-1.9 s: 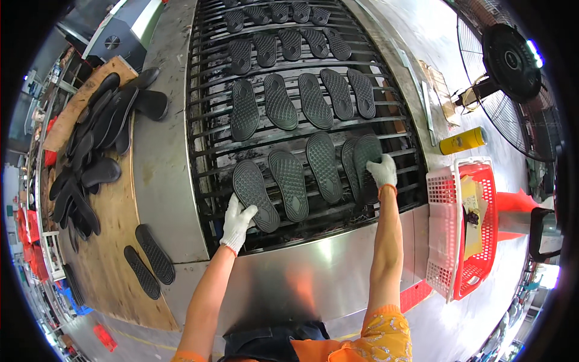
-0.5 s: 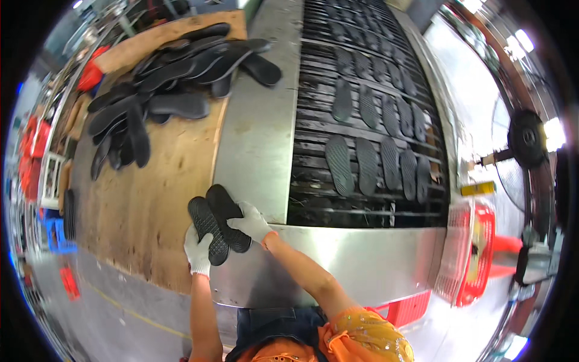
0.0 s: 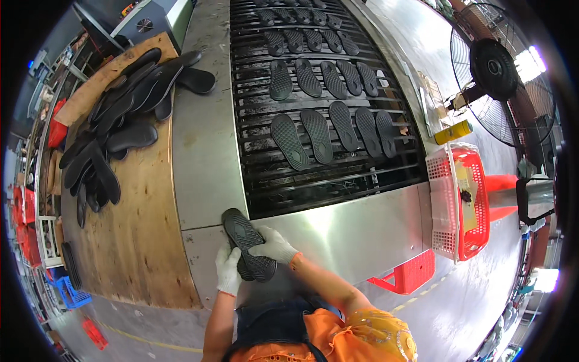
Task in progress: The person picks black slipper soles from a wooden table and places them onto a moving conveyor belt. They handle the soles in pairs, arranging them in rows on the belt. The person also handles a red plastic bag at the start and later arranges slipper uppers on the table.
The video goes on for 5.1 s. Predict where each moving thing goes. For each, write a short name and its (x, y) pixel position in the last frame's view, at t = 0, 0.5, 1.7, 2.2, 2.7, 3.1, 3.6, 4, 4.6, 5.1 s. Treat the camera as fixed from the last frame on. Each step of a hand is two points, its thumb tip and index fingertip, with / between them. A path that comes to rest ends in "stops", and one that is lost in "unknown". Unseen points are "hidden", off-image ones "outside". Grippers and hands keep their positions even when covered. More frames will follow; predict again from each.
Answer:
black textured sole: (241, 253) (335, 204) (333, 183) (327, 171) (326, 160) stops
black textured sole: (248, 243) (347, 195) (343, 174) (344, 172) (360, 155) (355, 146) stops
left hand: (238, 250)/(234, 239) (258, 240)/(252, 232) (252, 242)/(247, 235) (255, 241)/(250, 234) (261, 236)/(258, 230) (197, 238)/(195, 233) (100, 219)/(88, 215) (94, 214)/(83, 206) (90, 219)/(83, 213) (98, 229)/(94, 221)
right hand: (253, 250)/(252, 231) (345, 197)/(346, 187) (342, 173)/(342, 167) (347, 168)/(346, 163) (352, 163)/(358, 151) (245, 169)/(243, 156) (121, 160)/(118, 152) (84, 125)/(83, 120) (83, 128)/(91, 117) (97, 182)/(109, 168)

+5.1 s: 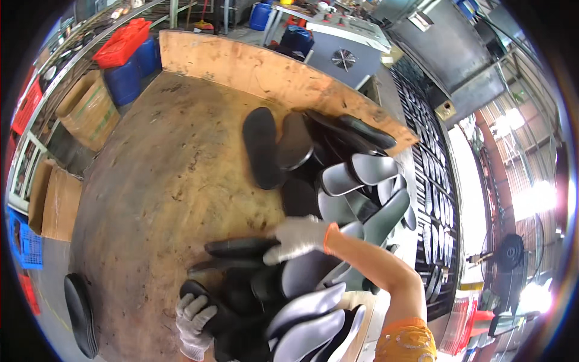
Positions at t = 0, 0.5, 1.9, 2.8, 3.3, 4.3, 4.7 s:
smooth black sole: hidden hidden hidden (409, 350) outside outside outside
left hand: (214, 322)/(215, 312) (205, 252)/(211, 244) (287, 295)/(277, 258) outside outside outside outside
right hand: (268, 264)/(273, 238) (362, 151)/(363, 143) (362, 280)/(354, 261) (391, 331)/(400, 305) outside/(364, 355) outside outside

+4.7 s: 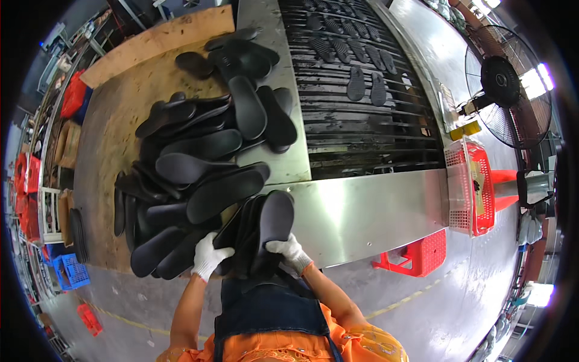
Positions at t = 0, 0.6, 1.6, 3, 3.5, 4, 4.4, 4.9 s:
smooth black sole: (231, 237) (351, 172) (359, 126) (340, 106) stops
smooth black sole: (274, 228) (395, 158) (409, 120) (414, 118) stops
smooth black sole: hidden (188, 257) (188, 257) (188, 257) (188, 256) (193, 254) (177, 251) (197, 274)
smooth black sole: hidden (152, 253) (152, 253) (152, 253) (152, 253) (152, 253) (146, 258) (190, 248)
smooth black sole: hidden (230, 203) (230, 203) (230, 203) (221, 205) (232, 198) (203, 182) (257, 203)
smooth black sole: hidden hidden hidden (188, 171) (188, 171) (188, 171) (186, 171) (249, 189)
left hand: (234, 251)/(221, 235) (329, 192)/(316, 186) (338, 149)/(330, 147) (308, 185)/(297, 179) (208, 254)/(184, 246) (197, 258)/(182, 252) (176, 260)/(164, 251) (190, 254)/(182, 246)
right hand: (267, 246)/(268, 231) (366, 178)/(359, 167) (396, 133)/(408, 128) (363, 151)/(367, 134) (259, 202)/(231, 173) (258, 208)/(252, 185) (233, 188)/(226, 166) (276, 201)/(272, 190)

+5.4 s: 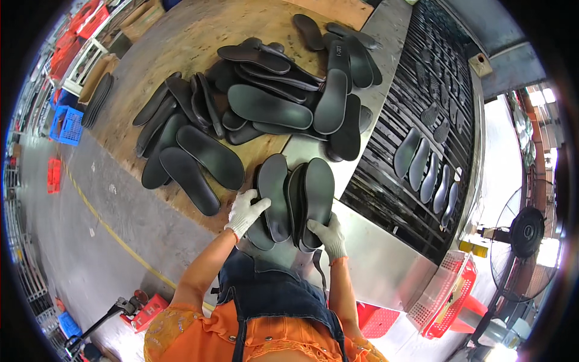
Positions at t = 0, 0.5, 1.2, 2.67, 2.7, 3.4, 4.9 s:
smooth black sole: (258, 226) (262, 226) (254, 209) (332, 217) (340, 216) (384, 190) (399, 163)
smooth black sole: (274, 196) (277, 195) (273, 193) (380, 222) (389, 220) (402, 148) (402, 148)
smooth black sole: (296, 205) (298, 208) (307, 209) (406, 227) (413, 226) (422, 163) (422, 163)
smooth black sole: (318, 201) (315, 201) (319, 202) (376, 234) (382, 234) (426, 225) (439, 194)
left hand: (269, 204)/(259, 196) (277, 206)/(264, 188) (253, 149)/(235, 130) (335, 218)/(324, 209) (343, 217)/(333, 208) (375, 188)/(377, 181) (285, 197)/(281, 187)
right hand: (310, 223)/(321, 212) (305, 211)/(316, 203) (309, 209)/(323, 200) (363, 227)/(363, 214) (370, 227)/(370, 214) (426, 218)/(426, 214) (368, 205)/(373, 193)

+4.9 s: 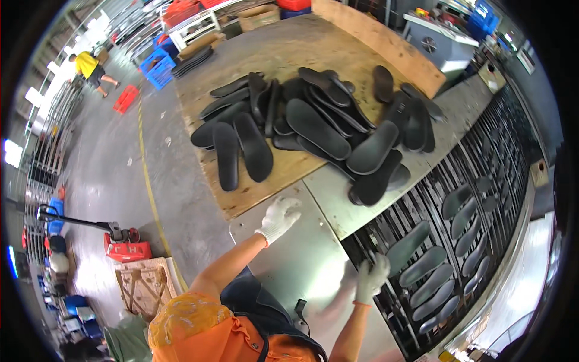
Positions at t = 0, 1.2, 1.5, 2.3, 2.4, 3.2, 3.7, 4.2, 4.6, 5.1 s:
smooth black sole: (318, 129) (318, 129) (316, 132) (331, 195) (331, 195) (302, 193) (285, 191) (293, 218) (321, 262) (413, 303)
smooth black sole: (226, 156) (250, 177) (258, 178) (254, 185) (253, 186) (251, 190) (256, 193) (258, 197) (301, 238) (402, 280)
smooth black sole: (253, 147) (261, 157) (265, 158) (262, 165) (262, 166) (262, 170) (265, 176) (268, 187) (318, 230) (409, 265)
smooth black sole: hidden hidden hidden (288, 150) (287, 156) (297, 179) (298, 188) (285, 194) (323, 247) (426, 295)
left hand: (294, 214)/(295, 204) (254, 191)/(253, 184) (258, 193)/(257, 185) (255, 201)/(254, 191) (253, 203)/(254, 192) (252, 204)/(255, 192) (257, 210)/(257, 195) (255, 212)/(256, 194) (283, 242)/(291, 233) (385, 274)/(386, 268)
right hand: (367, 262)/(377, 254) (264, 198)/(273, 190) (334, 135)/(344, 127) (295, 210)/(314, 193) (293, 220)/(313, 202) (308, 202)/(319, 202) (299, 212)/(316, 202) (285, 233)/(291, 223) (303, 270)/(310, 258) (398, 301)/(404, 291)

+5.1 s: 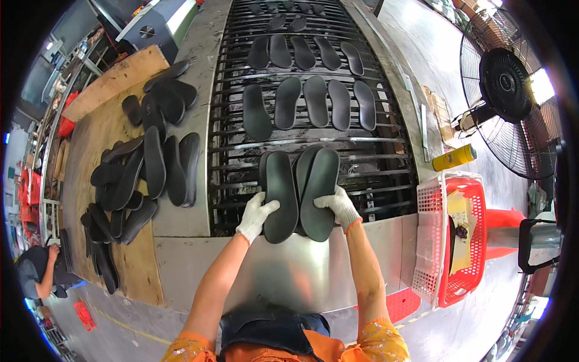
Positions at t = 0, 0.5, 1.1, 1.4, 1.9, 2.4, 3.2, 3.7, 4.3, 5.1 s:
smooth black sole: (320, 194) (357, 173) (380, 170) (352, 156) stops
smooth black sole: (280, 195) (269, 185) (250, 179) (232, 165) stops
smooth black sole: (268, 181) (289, 174) (272, 154) stops
smooth black sole: (306, 181) (349, 165) (337, 153) stops
smooth black sole: (175, 170) (175, 170) (175, 170) (175, 170) (171, 169) (165, 171) (167, 226) (194, 276) (203, 275) (194, 274)
smooth black sole: (189, 167) (189, 167) (189, 167) (189, 167) (189, 175) (181, 186) (193, 249) (212, 259) (218, 261) (207, 270)
smooth black sole: (128, 179) (128, 179) (128, 179) (128, 179) (128, 178) (136, 168) (177, 251) (184, 276) (187, 260) (189, 259)
left hand: (276, 204)/(275, 197) (260, 193)/(258, 188) (249, 192)/(243, 185) (213, 203)/(210, 197) (147, 188)/(137, 184) (144, 168)/(136, 163) (184, 255)/(157, 235) (188, 280)/(159, 265) (187, 266)/(169, 250) (146, 222)/(149, 218)
right hand: (316, 203)/(314, 189) (356, 181)/(356, 176) (384, 179)/(388, 171) (319, 180)/(326, 169) (194, 176)/(216, 163) (177, 169)/(195, 146) (192, 250)/(197, 220) (228, 263)/(221, 240) (224, 266)/(230, 240) (216, 271)/(225, 262)

